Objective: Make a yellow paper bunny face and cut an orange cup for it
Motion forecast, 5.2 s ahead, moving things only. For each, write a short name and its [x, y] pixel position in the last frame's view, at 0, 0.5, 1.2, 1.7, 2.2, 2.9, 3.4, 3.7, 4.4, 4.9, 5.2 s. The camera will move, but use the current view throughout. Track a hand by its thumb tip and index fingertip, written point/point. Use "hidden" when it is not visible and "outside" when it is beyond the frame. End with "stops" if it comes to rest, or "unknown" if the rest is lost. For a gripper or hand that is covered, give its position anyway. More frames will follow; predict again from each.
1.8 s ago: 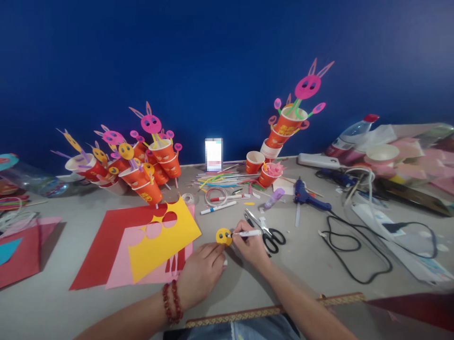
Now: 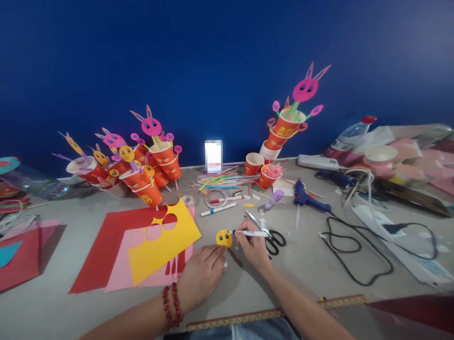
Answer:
white marker with black band: [251, 233] [254, 236] [257, 261] [254, 268] [279, 302] [271, 293] [259, 274] [267, 245] [253, 232] [252, 238] [259, 241]
left hand: [223, 265]/[226, 260] [223, 264]/[227, 258] [220, 260]/[222, 261] [228, 274]/[224, 279] [249, 317]/[233, 313] [235, 304]/[233, 305] [232, 281]/[227, 283] [214, 243]/[211, 245] [204, 222]/[204, 221] [230, 237]/[229, 240] [232, 244]/[232, 246]
right hand: [237, 231]/[238, 235] [238, 231]/[240, 233] [242, 255]/[242, 263] [237, 267]/[239, 274] [259, 303]/[255, 306] [254, 296]/[252, 301] [245, 275]/[243, 282] [257, 244]/[251, 243] [254, 229]/[246, 226] [242, 241]/[235, 242] [241, 244]/[237, 246]

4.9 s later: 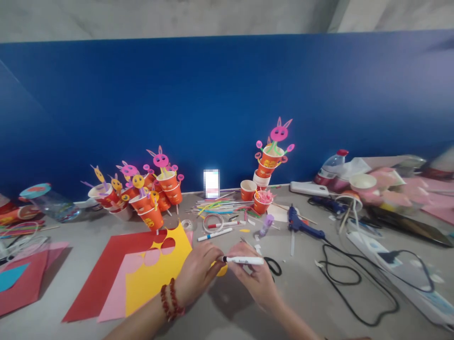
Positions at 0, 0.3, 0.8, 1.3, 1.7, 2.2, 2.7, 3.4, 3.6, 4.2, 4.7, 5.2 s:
white marker with black band: [243, 260] [249, 264] [251, 263] [240, 251] [240, 252] [247, 258] [246, 256] [239, 253] [234, 251] [224, 237] [221, 234] [216, 241]
orange cup puppet with pink bunny: [271, 159] [271, 159] [271, 159] [271, 159] [271, 159] [271, 159] [271, 159] [271, 159] [268, 159] [254, 168] [247, 180] [242, 223]
left hand: [222, 260]/[222, 264] [225, 268]/[225, 271] [228, 270]/[230, 273] [224, 269]/[227, 267] [225, 269]/[227, 267] [227, 275]/[231, 279] [229, 275]/[231, 281] [225, 271]/[227, 269] [222, 268]/[224, 267] [214, 254]/[215, 253] [210, 250]/[211, 250] [204, 248]/[205, 252]
right hand: [232, 262]/[226, 263] [231, 265]/[229, 268] [231, 264]/[229, 268] [251, 246]/[246, 242] [245, 255]/[243, 252] [229, 264]/[230, 271] [230, 263]/[230, 269] [264, 174]/[277, 165] [260, 170]/[271, 166] [257, 177]/[268, 165] [251, 190]/[260, 175] [241, 240]/[244, 218]

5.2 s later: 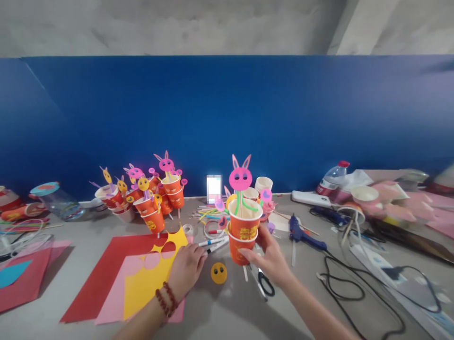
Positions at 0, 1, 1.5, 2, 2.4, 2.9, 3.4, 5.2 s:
orange cup puppet with pink bunny: [243, 230] [203, 284] [205, 282] [206, 281] [207, 280] [211, 272] [213, 269] [209, 273]
white marker with red end: [225, 230] [225, 230] [225, 230] [225, 230] [240, 224] [248, 253] [234, 279] [262, 270]
red marker cap: [213, 231] [213, 231] [213, 231] [213, 231] [230, 230] [236, 265] hidden hidden
left hand: [204, 253]/[205, 258] [207, 319]/[224, 270] unknown
right hand: [241, 246]/[246, 225] [224, 326]/[225, 270] [232, 229]/[231, 232] [231, 228]/[230, 226] [243, 221]/[244, 223] [253, 239]/[255, 247] [232, 271]/[232, 277] [256, 267]/[250, 256]

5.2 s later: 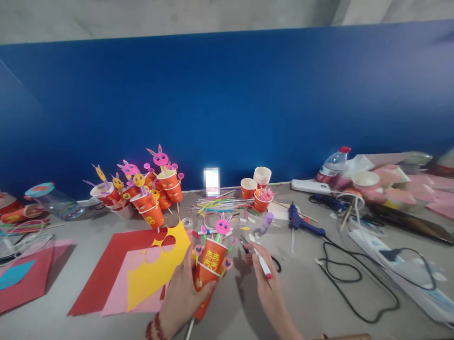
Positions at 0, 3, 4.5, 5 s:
orange cup puppet with pink bunny: [210, 264] hidden hidden [208, 308]
white marker with red end: [261, 261] [244, 313] [247, 274] [236, 272]
right hand: [255, 257]/[249, 246] [226, 295]/[218, 286] [232, 274]/[229, 255] [217, 282]/[219, 260]

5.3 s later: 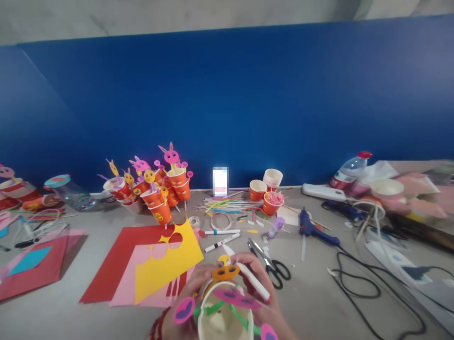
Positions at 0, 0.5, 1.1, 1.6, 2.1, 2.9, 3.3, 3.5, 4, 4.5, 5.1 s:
orange cup puppet with pink bunny: [225, 314] [232, 317] [234, 317] [237, 318] [225, 332] [225, 337] [225, 336] [226, 339] outside stops
white marker with red end: [250, 277] [258, 277] [324, 292] [306, 290] [272, 270] [287, 309] [295, 312] [307, 328] [292, 338] stops
right hand: [234, 281]/[235, 264] [246, 285]/[243, 266] [313, 291]/[303, 286] [287, 293]/[276, 290] [253, 289]/[254, 293] [260, 314]/[259, 322] [274, 327]/[266, 327] [268, 330]/[265, 329] [269, 334]/[266, 334] [271, 336]/[266, 338] [268, 332]/[266, 338]

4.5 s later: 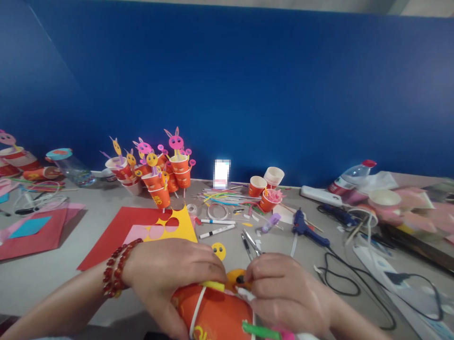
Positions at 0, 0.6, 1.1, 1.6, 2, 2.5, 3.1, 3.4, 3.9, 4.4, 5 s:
orange cup puppet with pink bunny: [220, 315] [220, 317] [220, 317] [220, 315] [218, 312] [217, 312] [215, 311] [212, 285] [215, 221] [231, 206] [270, 151]
white marker with red end: [277, 317] [277, 318] [276, 317] [277, 317] [276, 313] [277, 313] [296, 313] [335, 258] [259, 248] [265, 239] [282, 256]
left hand: outside/[237, 292] outside/[237, 292] outside/[235, 291] outside/[235, 293] outside/[236, 290] outside/[237, 288] outside/[235, 285] [191, 327]/[219, 253] [212, 230]/[207, 204] [236, 221]/[229, 199] [273, 164]/[265, 153]
right hand: [261, 313]/[253, 316] [257, 310]/[253, 316] [257, 309]/[253, 315] [260, 311]/[252, 314] [262, 306]/[251, 312] [259, 302]/[252, 309] [297, 320]/[269, 310] [319, 243]/[307, 233] [240, 251]/[248, 224] [249, 236]/[261, 218] [268, 247]/[272, 236]

